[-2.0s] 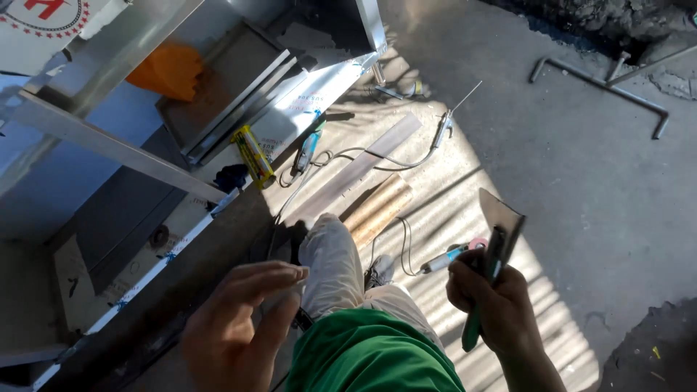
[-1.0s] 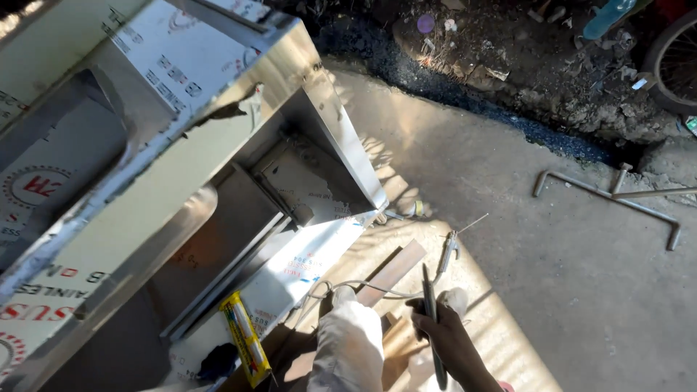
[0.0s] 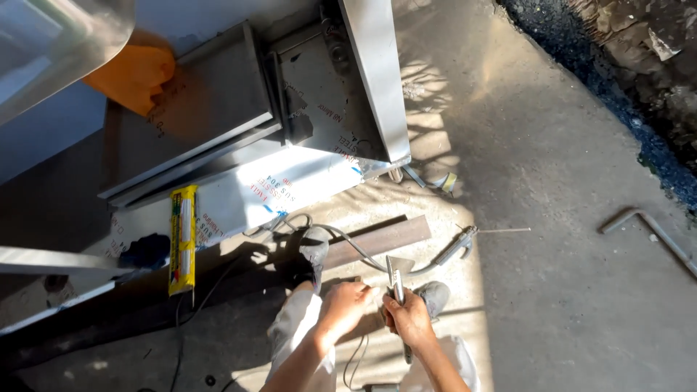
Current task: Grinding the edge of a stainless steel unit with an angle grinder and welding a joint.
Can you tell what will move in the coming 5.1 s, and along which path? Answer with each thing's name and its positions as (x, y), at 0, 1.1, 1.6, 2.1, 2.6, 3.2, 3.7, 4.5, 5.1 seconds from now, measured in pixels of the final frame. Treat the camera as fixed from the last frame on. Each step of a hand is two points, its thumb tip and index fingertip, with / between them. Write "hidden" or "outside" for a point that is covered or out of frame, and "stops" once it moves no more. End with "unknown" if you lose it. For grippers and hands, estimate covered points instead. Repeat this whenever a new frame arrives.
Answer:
teal angle grinder with sanding disc: (268, 229) (285, 241) (364, 250) (350, 165) outside outside outside outside outside
metal scraper with slim handle: (400, 296) (420, 191) stops
left hand: (371, 284)/(374, 295) (269, 283)/(257, 260) (342, 345)/(378, 300) (310, 291)/(317, 247) (317, 157)/(296, 96) (318, 146)/(300, 110) (315, 139)/(299, 110) (313, 131)/(296, 104) (312, 130)/(297, 105)
right hand: (385, 299)/(386, 304) (374, 312)/(381, 306) (400, 288)/(373, 236) (337, 197)/(353, 168) (359, 129)/(316, 133) (361, 125)/(311, 124) (359, 128)/(321, 121) (358, 136)/(331, 125) (355, 142)/(321, 145)

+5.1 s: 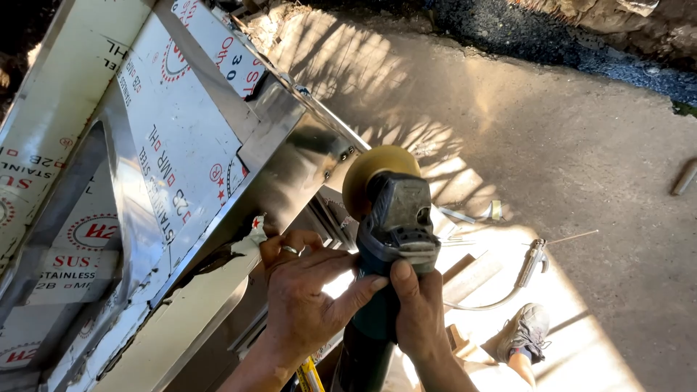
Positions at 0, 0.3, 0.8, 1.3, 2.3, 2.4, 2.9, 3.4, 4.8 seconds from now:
left hand: (377, 275)/(358, 255) (376, 275)/(359, 257) (374, 272)/(360, 252) (377, 270)/(362, 253) (373, 285)/(359, 265) (373, 285)/(356, 265) (373, 283)/(355, 263) (375, 287)/(356, 265) (373, 289)/(357, 267)
right hand: (403, 264)/(375, 251) (397, 265)/(371, 257) (397, 266)/(369, 256) (401, 264)/(374, 248) (399, 276)/(379, 253) (398, 274)/(379, 254) (402, 273)/(380, 245) stops

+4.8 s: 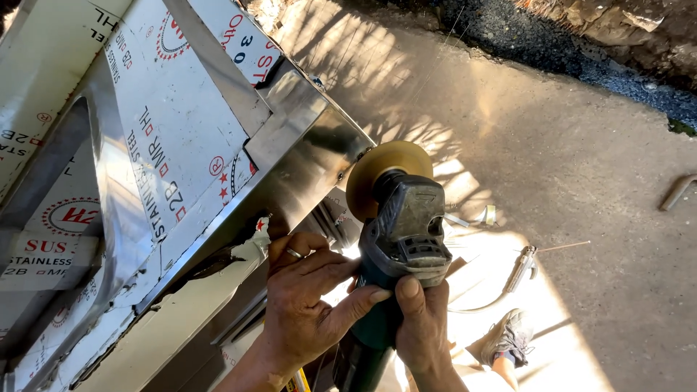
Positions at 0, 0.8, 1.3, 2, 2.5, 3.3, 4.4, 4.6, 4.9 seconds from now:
teal angle grinder with sanding disc: (395, 256) (399, 257) (411, 255) (417, 244) stops
left hand: (384, 294)/(367, 269) (388, 292)/(374, 267) (409, 302)/(401, 259) (421, 286)/(404, 244) (426, 288)/(403, 246) (421, 284)/(397, 240) (417, 289)/(392, 243) stops
right hand: (414, 284)/(384, 255) (421, 284)/(392, 254) (428, 277)/(409, 262) (439, 262)/(422, 246) (446, 265)/(424, 245) (444, 260)/(437, 233) (441, 268)/(435, 239) stops

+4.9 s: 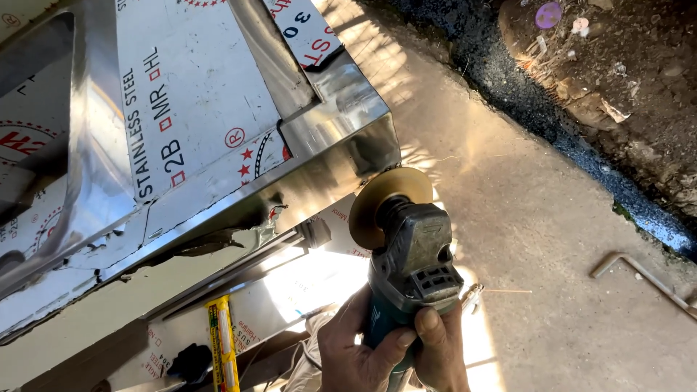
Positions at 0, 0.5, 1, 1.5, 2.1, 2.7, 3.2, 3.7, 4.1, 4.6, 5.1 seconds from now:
left hand: (410, 332)/(384, 276) (406, 331)/(385, 274) (409, 332)/(388, 279) (418, 328)/(400, 284) (411, 326)/(393, 274) (416, 329)/(397, 276) (414, 327)/(396, 276) (412, 323)/(400, 278) (414, 320)/(400, 275) (411, 319)/(402, 281) (395, 333)/(381, 285)
right hand: (432, 311)/(420, 273) (429, 312)/(423, 271) (430, 311)/(421, 275) (431, 312)/(407, 285) (427, 316)/(395, 295) (431, 313)/(397, 291) (428, 312)/(397, 287) (430, 305)/(401, 286) (434, 302)/(408, 284) (431, 304)/(412, 278) (410, 323)/(386, 294)

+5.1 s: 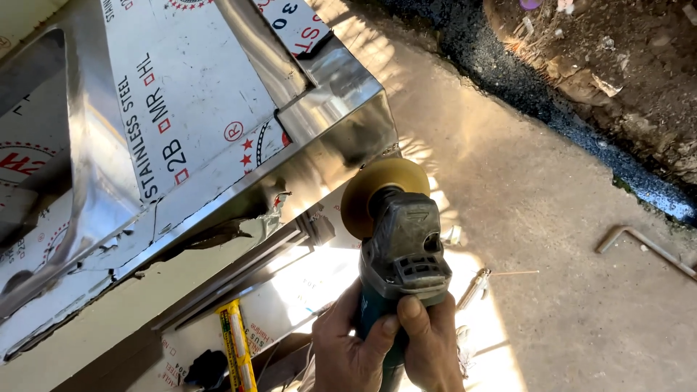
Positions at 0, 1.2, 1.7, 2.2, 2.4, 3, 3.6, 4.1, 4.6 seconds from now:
teal angle grinder with sanding disc: (400, 270) (404, 262) (401, 261) (400, 261) (400, 262) (403, 261) (401, 288) (403, 283) (406, 284)
left hand: (400, 316)/(384, 272) (399, 312)/(383, 277) (394, 313)/(382, 276) (392, 316)/(380, 278) (389, 314)/(377, 278) (390, 313)/(374, 276) (415, 335)/(400, 314) (412, 325)/(402, 310) (411, 326)/(400, 314)
right hand: (414, 305)/(390, 282) (427, 296)/(400, 250) (424, 299)/(406, 248) (423, 302)/(401, 251) (421, 303)/(399, 251) (422, 304)/(401, 249) (416, 323)/(406, 297) (416, 318)/(403, 293) (421, 320)/(391, 293)

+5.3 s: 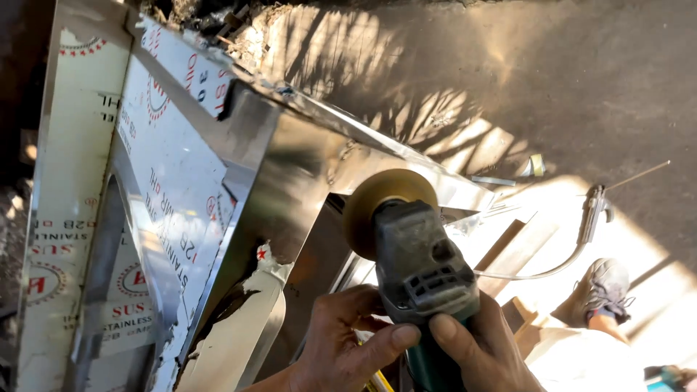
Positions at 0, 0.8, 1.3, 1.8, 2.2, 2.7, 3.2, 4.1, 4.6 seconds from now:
teal angle grinder with sanding disc: (421, 280) (414, 270) (418, 272) (420, 271) (412, 274) (428, 284) (435, 257) stops
left hand: (407, 329)/(417, 316) (395, 321)/(406, 302) (397, 322)/(405, 308) (399, 323)/(407, 311) (387, 320)/(403, 309) (404, 324)/(420, 308) (426, 301)/(426, 292) (420, 299)/(429, 284) (421, 306)/(427, 294)
right hand: (456, 305)/(451, 277) (435, 315)/(413, 288) (443, 302)/(449, 279) (445, 313)/(427, 294) (432, 318)/(422, 287) (455, 328)/(440, 288) (456, 290)/(431, 281) (461, 294)/(431, 280) (458, 298)/(428, 280)

